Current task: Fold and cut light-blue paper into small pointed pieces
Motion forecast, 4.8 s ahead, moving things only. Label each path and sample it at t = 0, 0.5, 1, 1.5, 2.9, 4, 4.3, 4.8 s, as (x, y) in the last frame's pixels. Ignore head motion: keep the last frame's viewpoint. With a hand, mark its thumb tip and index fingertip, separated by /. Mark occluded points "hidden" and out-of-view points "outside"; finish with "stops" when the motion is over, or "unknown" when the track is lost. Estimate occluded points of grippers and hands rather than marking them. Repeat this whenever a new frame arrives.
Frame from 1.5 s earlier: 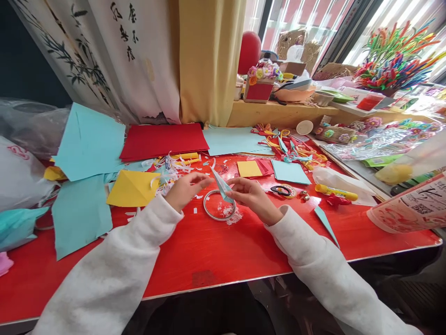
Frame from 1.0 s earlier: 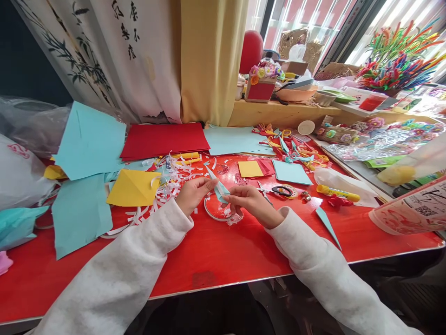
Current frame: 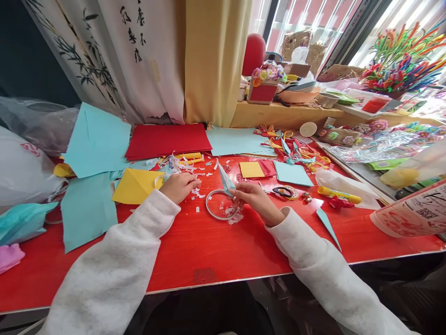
left hand: (200, 180)/(198, 187) (170, 213)/(184, 206) (165, 225)/(181, 215) (152, 238)/(174, 224) (229, 186)/(231, 178) (231, 192)/(231, 191) stops
right hand: (231, 190)/(232, 198) (231, 190)/(232, 197) (235, 186)/(235, 193) (227, 199)/(230, 205) (239, 188)/(230, 190) (236, 195)/(230, 197) stops

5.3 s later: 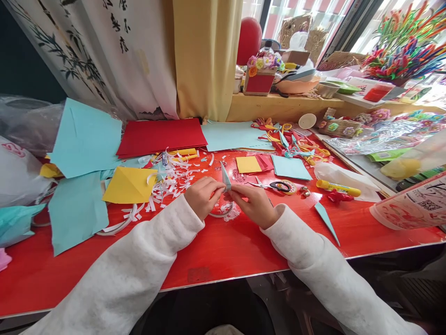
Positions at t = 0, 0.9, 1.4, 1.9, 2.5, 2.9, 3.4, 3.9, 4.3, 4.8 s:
left hand: (224, 188)/(225, 188) (222, 183)/(227, 170) (221, 183)/(226, 176) (223, 186)/(226, 188) (224, 188)/(227, 189) (223, 189)/(226, 192) (224, 189)/(226, 189) (224, 190)/(224, 192) stops
right hand: (231, 193)/(222, 192) (232, 189)/(226, 191) (230, 190)/(224, 193) (231, 190)/(224, 191) (230, 192)/(225, 193) (230, 192)/(224, 193) (229, 193)/(225, 192) (229, 193)/(226, 197) stops

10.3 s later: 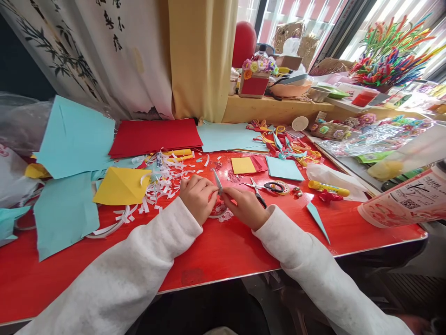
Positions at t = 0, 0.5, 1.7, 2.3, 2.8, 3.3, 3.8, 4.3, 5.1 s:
light-blue folded pointed paper piece: (219, 183) (218, 182) (219, 182) (217, 182) (218, 181) (219, 180) (218, 181) (218, 184) (249, 211)
left hand: (218, 189)/(219, 189) (218, 188)/(217, 190) (217, 189)/(218, 190) (216, 188)/(217, 190) (218, 189)/(217, 190) (218, 189)/(217, 189) (216, 190)/(217, 190) (198, 174)/(198, 177) (137, 162)/(136, 169)
right hand: (224, 195)/(220, 195) (224, 195)/(221, 194) (223, 195)/(221, 196) (224, 195)/(220, 196) (223, 192)/(220, 193) (223, 192)/(220, 192) (223, 193)/(221, 194) (223, 189)/(220, 192) (256, 219)/(248, 208)

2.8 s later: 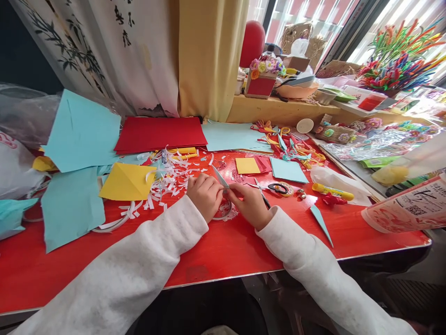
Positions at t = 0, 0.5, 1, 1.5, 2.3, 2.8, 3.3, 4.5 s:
light-blue folded pointed paper piece: (222, 181) (223, 179) (223, 180) (223, 183) (253, 211) (249, 214) (256, 215) (256, 215)
light-blue folded pointed paper piece: (319, 220) (319, 220) (319, 220) (319, 220) (319, 220) (319, 220) (321, 215) (329, 218)
left hand: (223, 188)/(222, 190) (223, 189)/(222, 188) (222, 189)/(223, 189) (204, 173)/(203, 175) (144, 159)/(142, 165) (193, 170)/(198, 168) (193, 175)/(199, 162) (248, 168)/(244, 159)
right hand: (228, 192)/(224, 192) (228, 192)/(225, 192) (228, 193)/(225, 193) (228, 189)/(226, 192) (260, 220)/(252, 209) (255, 228)/(255, 221) (318, 220)/(325, 208) unknown

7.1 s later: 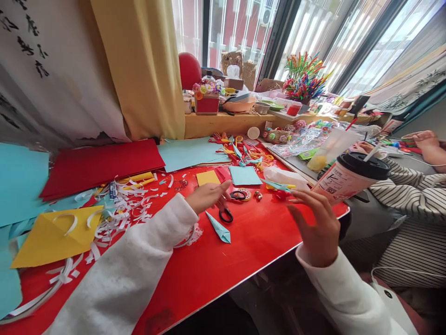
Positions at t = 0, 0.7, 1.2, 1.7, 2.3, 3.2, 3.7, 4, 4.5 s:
light-blue folded pointed paper piece: (278, 186) (220, 194) (219, 196) (222, 196) (222, 196) (223, 195) (219, 196) stops
left hand: (232, 183)/(230, 200) (220, 196)/(218, 192) (219, 198)/(219, 192) (220, 196)/(224, 197) (225, 207)/(222, 197) (215, 197)/(216, 196) (219, 203)/(221, 200) stops
right hand: (290, 208)/(292, 193) (229, 202)/(225, 192) (226, 201)/(217, 198) (226, 202)/(220, 199) (226, 204)/(221, 200) (229, 203)/(227, 185) (226, 206)/(222, 187) (224, 208)/(220, 188) (231, 207)/(221, 193)

